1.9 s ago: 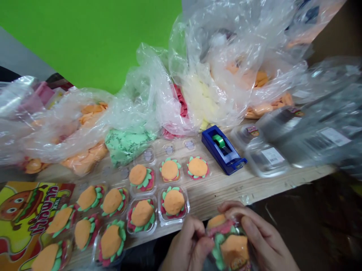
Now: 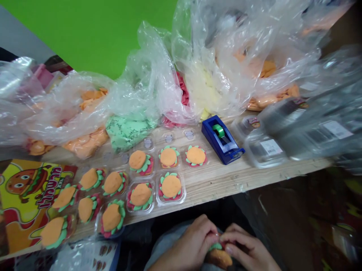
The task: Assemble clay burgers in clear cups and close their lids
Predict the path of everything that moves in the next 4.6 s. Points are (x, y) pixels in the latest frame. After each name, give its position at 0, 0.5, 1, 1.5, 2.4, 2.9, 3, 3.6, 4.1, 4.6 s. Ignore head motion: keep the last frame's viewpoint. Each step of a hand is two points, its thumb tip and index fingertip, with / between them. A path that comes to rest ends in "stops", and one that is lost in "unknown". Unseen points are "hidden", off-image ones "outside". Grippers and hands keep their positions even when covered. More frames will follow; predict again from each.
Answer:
clay burger in clear lidded cup: (219, 254) (212, 252) (210, 258) (211, 250) (209, 237) (211, 253) (210, 252) (218, 256) (221, 245) (224, 237)
left hand: (214, 238)/(217, 244) (202, 239)/(205, 246) (210, 249)/(209, 252) (211, 232)/(209, 236) (205, 214)/(211, 216) (207, 235)/(207, 238) (203, 238)/(203, 240) (219, 240)/(222, 247) (210, 224)/(217, 230) (208, 216)/(214, 211)

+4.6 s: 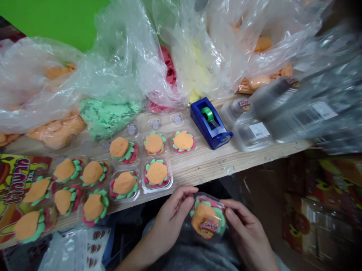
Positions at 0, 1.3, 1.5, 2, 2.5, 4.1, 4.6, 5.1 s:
clay burger in clear lidded cup: (207, 218) (202, 236) (203, 236) (203, 238) (206, 238) (195, 168) stops
left hand: (192, 199)/(199, 194) (196, 221)/(199, 229) (199, 222)/(200, 229) (199, 229)/(202, 238) (197, 236)/(201, 244) unknown
right hand: (226, 210)/(220, 205) (200, 221)/(200, 228) (202, 223)/(203, 228) (202, 228)/(202, 233) (202, 237)/(204, 240) unknown

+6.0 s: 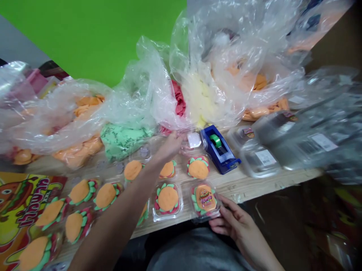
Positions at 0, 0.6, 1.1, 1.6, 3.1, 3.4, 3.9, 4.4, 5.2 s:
clay burger in clear lidded cup: (205, 199) (190, 149) stops
clay burger in clear lidded cup: (198, 168) (203, 202) (203, 206) (201, 207) (190, 205) (191, 199) (190, 209) (207, 220) (204, 239)
left hand: (188, 134)/(189, 132) (175, 153)/(176, 140) (180, 212)/(175, 172) (197, 237)/(184, 197) (185, 248)/(192, 214) (175, 233)/(190, 212) (156, 217)/(153, 183) (168, 224)/(172, 208) (184, 228)/(192, 228)
right hand: (220, 207)/(215, 197) (226, 181)/(203, 176) (211, 239)/(209, 178) (211, 224)/(206, 180) (202, 208)/(196, 177) (213, 213)/(200, 174) (213, 195)/(200, 178) (224, 206)/(211, 197) (217, 225)/(211, 226)

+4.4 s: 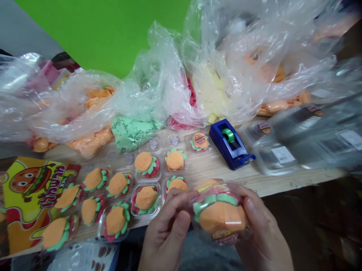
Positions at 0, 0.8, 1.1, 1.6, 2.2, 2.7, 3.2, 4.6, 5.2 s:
clay burger in clear lidded cup: (220, 213) (214, 229) (210, 259) outside (208, 269) outside (207, 270) (196, 246) (197, 253)
left hand: (185, 213)/(189, 198) (197, 219)/(205, 220) (199, 243)/(207, 251) (204, 251)/(212, 267) (212, 250)/(213, 252) (204, 252)/(209, 267) (194, 257)/(200, 259) (177, 232)/(184, 224) (179, 265)/(182, 225)
right hand: (246, 199)/(231, 190) (231, 219)/(225, 219) (226, 262)/(217, 248) outside/(216, 268) outside outside/(217, 264) (223, 264)/(217, 264) (221, 247)/(214, 232) (226, 255)/(216, 223)

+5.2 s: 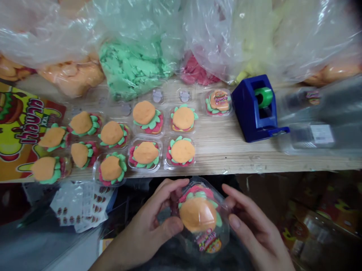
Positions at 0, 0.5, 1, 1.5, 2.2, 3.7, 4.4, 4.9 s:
clay burger in clear lidded cup: (200, 212) (202, 226) (201, 224) (197, 224) (195, 221) (194, 233) (198, 229) (211, 234)
left hand: (180, 220)/(185, 184) (189, 227)/(201, 203) (186, 224)/(193, 214) (180, 217)/(189, 217) (178, 217)/(184, 219) (183, 213)/(184, 211) (181, 214)/(180, 224) (184, 213)/(195, 202)
right hand: (227, 216)/(224, 188) (225, 235)/(213, 222) (222, 229)/(216, 225) (216, 222)/(215, 208) (214, 216)/(208, 212) (213, 220)/(210, 209) (213, 220)/(207, 218) (240, 216)/(227, 212)

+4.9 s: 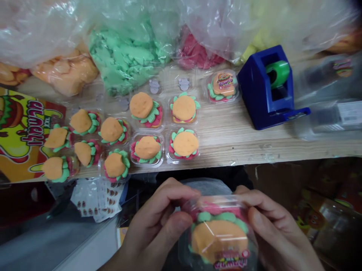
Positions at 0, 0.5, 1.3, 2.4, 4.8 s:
clay burger in clear lidded cup: (219, 233) (205, 210) (221, 224) (208, 212) (222, 207)
left hand: (188, 211)/(199, 198) (181, 202)/(206, 190) (221, 229)/(225, 219) (202, 257)/(196, 227) (183, 206)/(196, 171)
right hand: (252, 212)/(237, 207) (225, 197)/(214, 206) (221, 217)/(224, 222) (226, 199)/(225, 207) (258, 210)/(254, 194)

